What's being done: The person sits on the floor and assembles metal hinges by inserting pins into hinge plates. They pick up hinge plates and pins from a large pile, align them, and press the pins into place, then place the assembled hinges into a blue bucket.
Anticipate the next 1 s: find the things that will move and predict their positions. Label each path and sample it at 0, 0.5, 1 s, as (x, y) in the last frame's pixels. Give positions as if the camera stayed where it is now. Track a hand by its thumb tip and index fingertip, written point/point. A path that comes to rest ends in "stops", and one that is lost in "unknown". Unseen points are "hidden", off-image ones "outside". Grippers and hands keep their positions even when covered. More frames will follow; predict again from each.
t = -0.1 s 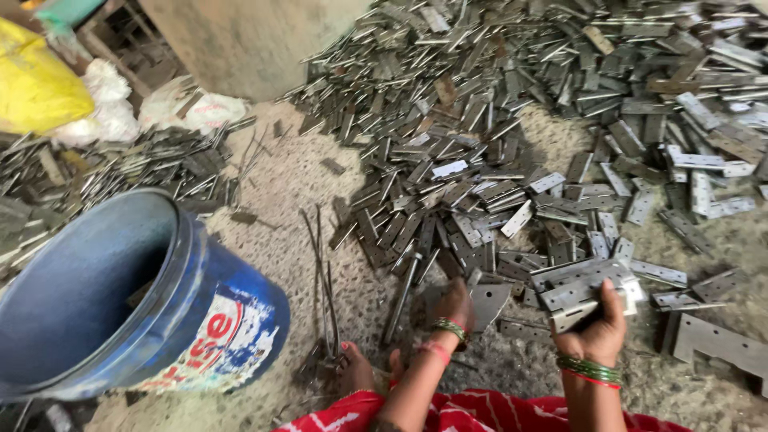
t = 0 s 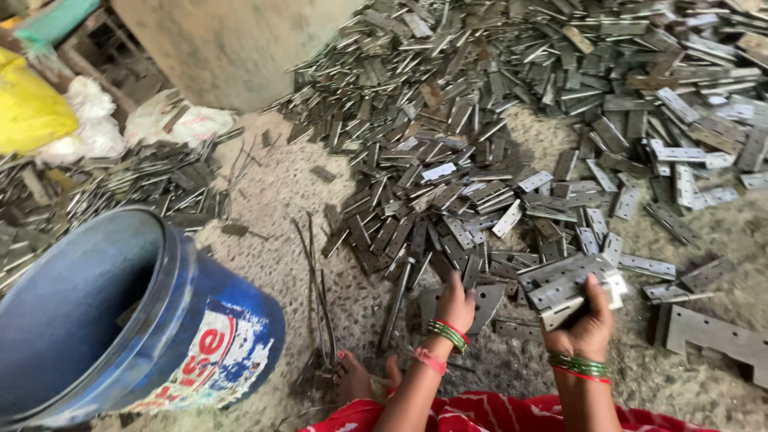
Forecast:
stack of metal hinge plates: (571, 288) (589, 280) (587, 281)
dark metal hinge plate: (444, 268) (574, 265) (576, 263)
left hand: (473, 287)/(461, 271) (572, 282)/(568, 256) (570, 281)/(566, 258)
right hand: (591, 277)/(586, 266) (590, 276)/(561, 263) (581, 275)/(563, 263)

